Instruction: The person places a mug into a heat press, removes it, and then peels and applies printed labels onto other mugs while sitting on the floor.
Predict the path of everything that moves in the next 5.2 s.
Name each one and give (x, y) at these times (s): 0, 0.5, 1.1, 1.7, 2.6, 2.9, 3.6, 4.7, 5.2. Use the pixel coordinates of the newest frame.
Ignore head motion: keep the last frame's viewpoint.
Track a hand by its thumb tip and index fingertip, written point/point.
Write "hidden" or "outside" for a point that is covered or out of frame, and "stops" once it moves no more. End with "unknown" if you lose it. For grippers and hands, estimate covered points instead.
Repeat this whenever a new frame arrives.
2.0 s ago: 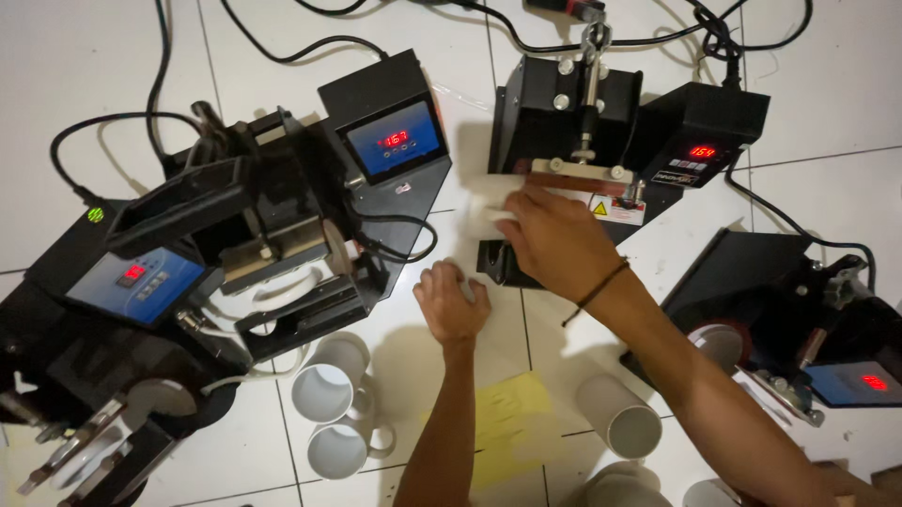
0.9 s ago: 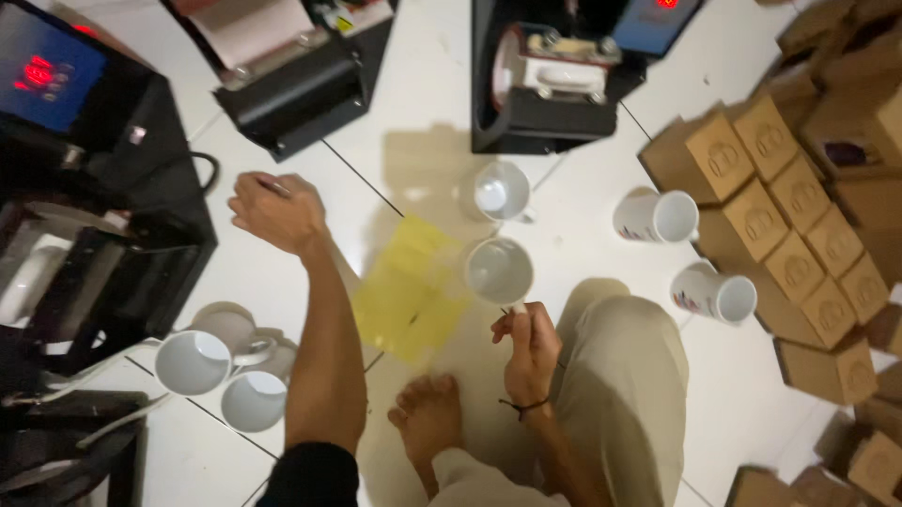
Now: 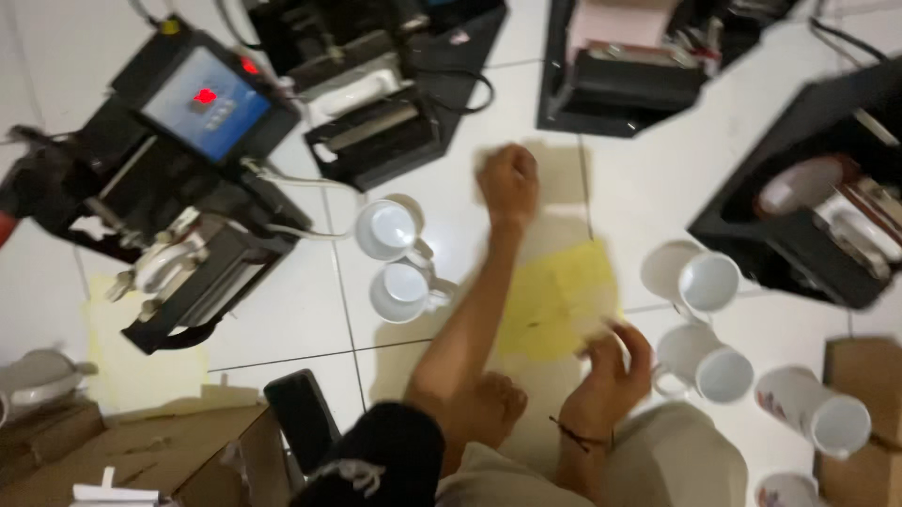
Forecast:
white paper-wrapped mug: (388, 228) (389, 220) (450, 164) outside (747, 17) (743, 18) (665, 12) (653, 29) (653, 29)
left hand: (526, 160)/(528, 164) (507, 208)/(478, 218) (548, 200)/(532, 202) (548, 198)/(542, 205) (546, 209)/(540, 208) (546, 210)/(540, 209) (546, 205)/(540, 205) (540, 214)/(533, 213) (540, 227)/(532, 221)
right hand: (608, 343)/(624, 340) (424, 258)/(427, 256) (485, 187)/(485, 196) outside (776, 23)/(775, 26) (777, 22)/(772, 28) outside unknown

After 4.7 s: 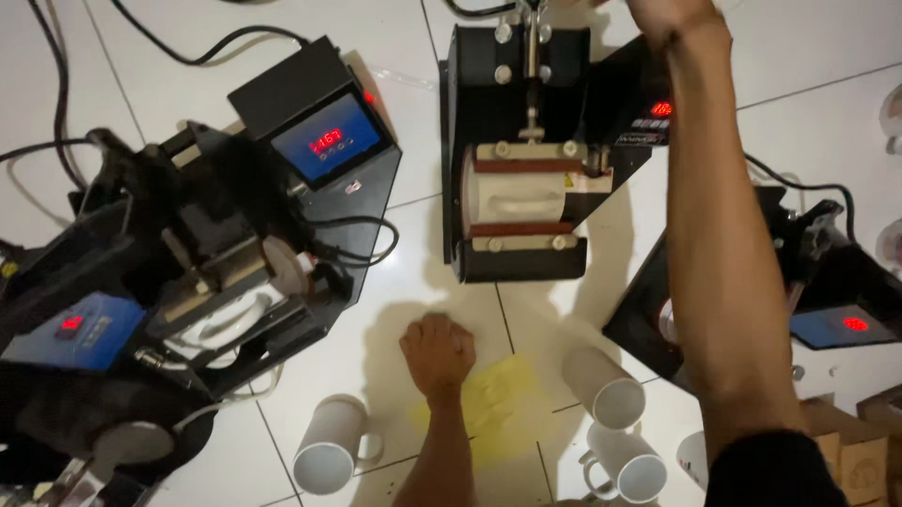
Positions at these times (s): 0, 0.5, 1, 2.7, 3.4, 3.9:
white paper-wrapped mug: (330, 446) (330, 446) (330, 446) (330, 446) (325, 429) (373, 384)
left hand: (455, 338)/(448, 339) (459, 343)/(450, 340) (455, 335)/(453, 336) (447, 379)/(447, 381) outside outside

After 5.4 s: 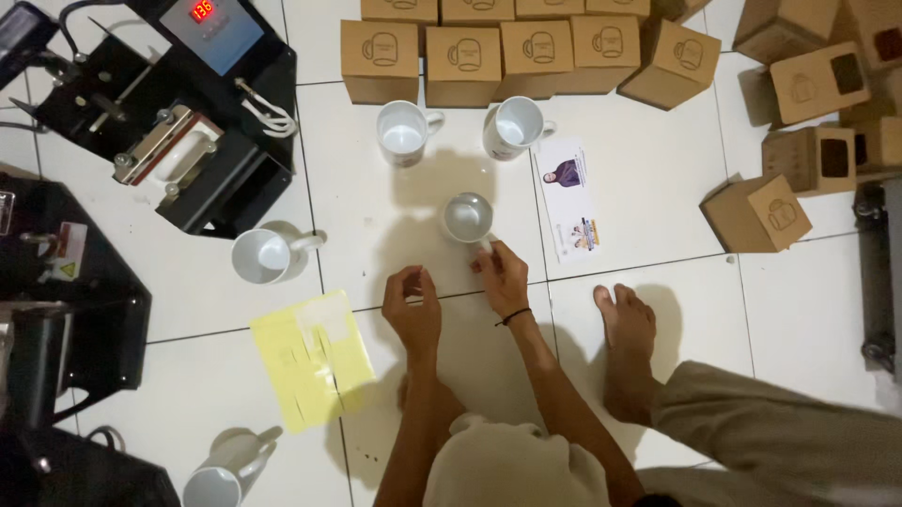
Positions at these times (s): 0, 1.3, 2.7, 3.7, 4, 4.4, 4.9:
white mug with printed design: (467, 218) (545, 210) (719, 146) (767, 186) (763, 191) (765, 207) (747, 212)
white mug with printed design: (268, 255) (397, 227) (653, 130) stops
printed transfer paper strip: hidden hidden hidden (733, 193) (728, 196) (711, 210) (693, 209)
left hand: (424, 280)/(420, 278) (428, 269)/(442, 276) (651, 190)/(641, 181) (725, 217)/(709, 221) (728, 225)/(718, 209) (689, 205)/(669, 189) (700, 200)/(677, 187)
right hand: (482, 261)/(479, 265) (559, 250)/(545, 261) (699, 193)/(692, 197) (765, 229)/(736, 243) (756, 235)/(728, 247) (768, 246)/(740, 257) (754, 256)/(725, 266)

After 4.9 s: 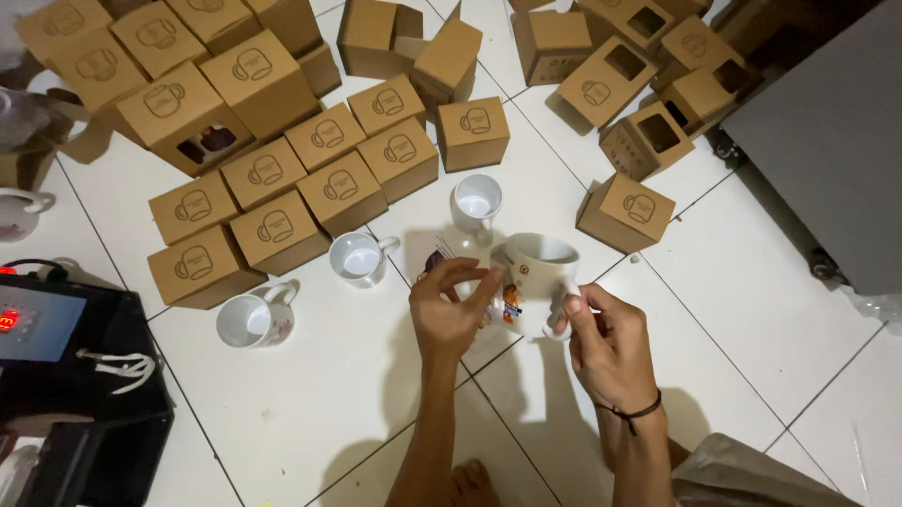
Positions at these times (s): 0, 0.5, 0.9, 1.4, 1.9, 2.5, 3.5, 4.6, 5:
white mug with printed design: (537, 282) (535, 285) (540, 284) (551, 282) (543, 284) (551, 309) (499, 316) (572, 211) (556, 195)
printed transfer paper strip: (505, 289) (502, 291) (497, 288) (511, 281) (503, 280) (509, 262) (447, 222) (387, 379) (366, 371)
left hand: (504, 279)/(482, 274) (505, 281)/(487, 273) (491, 281)/(484, 272) (500, 290)/(475, 269) (502, 287)/(485, 277) (520, 306)/(516, 250) (331, 251)/(358, 255) (366, 425)/(342, 406) (345, 462)/(313, 430)
right hand: (581, 307)/(565, 328) (577, 307)/(561, 328) (584, 305)/(567, 327) (608, 306)/(591, 324) (597, 307)/(590, 343) (620, 344)/(616, 377) (532, 376)/(526, 376) (578, 259)/(567, 270) (569, 239)/(560, 251)

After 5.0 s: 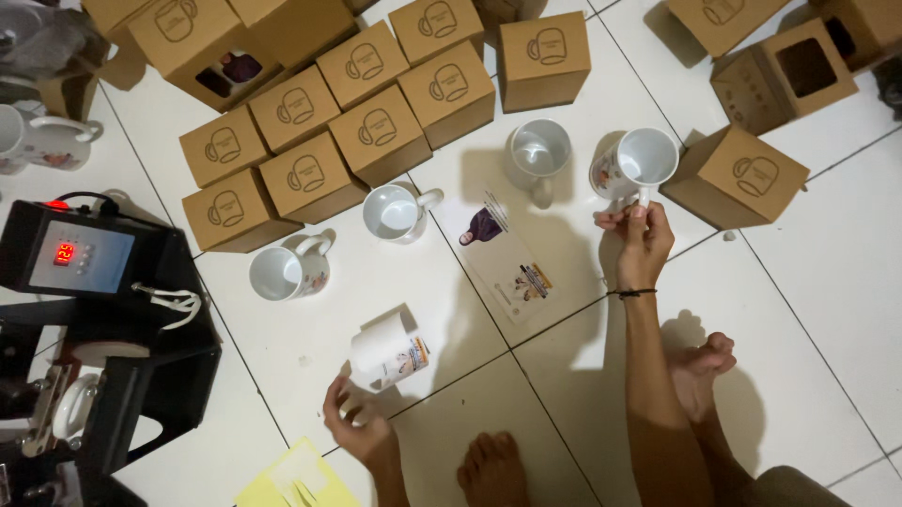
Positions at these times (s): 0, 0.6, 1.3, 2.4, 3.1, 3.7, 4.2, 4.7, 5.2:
white mug with printed design: (537, 152) (533, 158) (491, 252) (517, 256) (460, 365) (520, 193) (554, 149) stops
printed transfer paper strip: (388, 351) (352, 331) stops
printed transfer paper strip: hidden hidden (487, 262) (469, 275) (354, 246) (259, 269) (367, 336) (402, 362) (403, 346)
left hand: (370, 422)/(340, 390) (414, 323)/(406, 313) (509, 295)/(470, 292) (445, 296)/(444, 304) (224, 179)/(219, 173) (224, 319)/(217, 335) (386, 379)/(385, 381) (353, 389)/(354, 386) (325, 377)/(323, 382)
right hand: (642, 213)/(629, 226) (538, 212)/(541, 212) (545, 296)/(546, 315) (565, 314)/(559, 330) (528, 396)/(513, 374) (551, 244)/(545, 239) (561, 206)/(552, 207) (412, 362)/(395, 317) (394, 337)/(400, 325)

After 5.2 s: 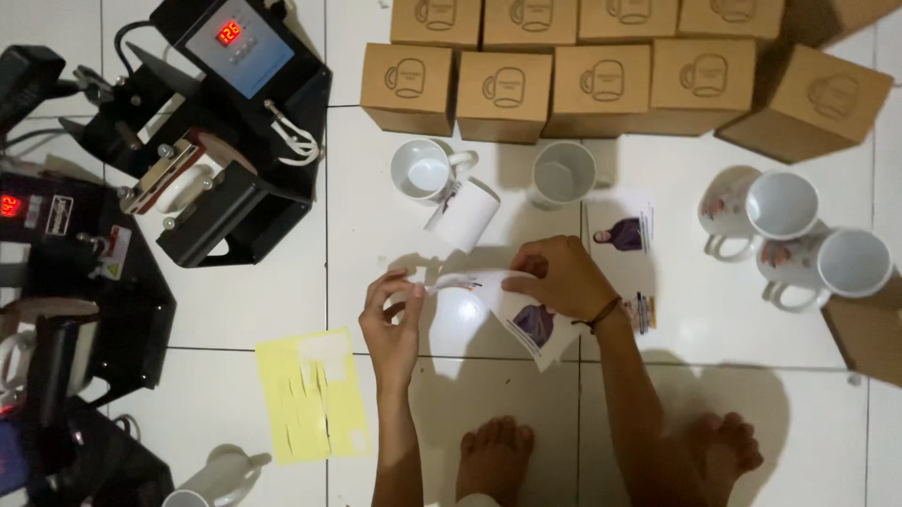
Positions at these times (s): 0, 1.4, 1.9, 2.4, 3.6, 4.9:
printed transfer paper strip: (462, 214) (462, 214) (462, 214) (462, 214) (420, 341) (445, 380)
printed transfer paper strip: (510, 307) (523, 341) (451, 324) (455, 353) (481, 319) (434, 350)
left hand: (422, 295)/(417, 298) (478, 373)/(445, 333) (449, 366)/(430, 328) (433, 374)/(426, 328) (394, 344)/(444, 347) (432, 360)/(427, 330)
right hand: (504, 294)/(512, 286) (515, 327)/(526, 323) (443, 320)/(457, 313) (485, 346)/(481, 314) (482, 322)/(474, 312) (446, 344)/(440, 332)

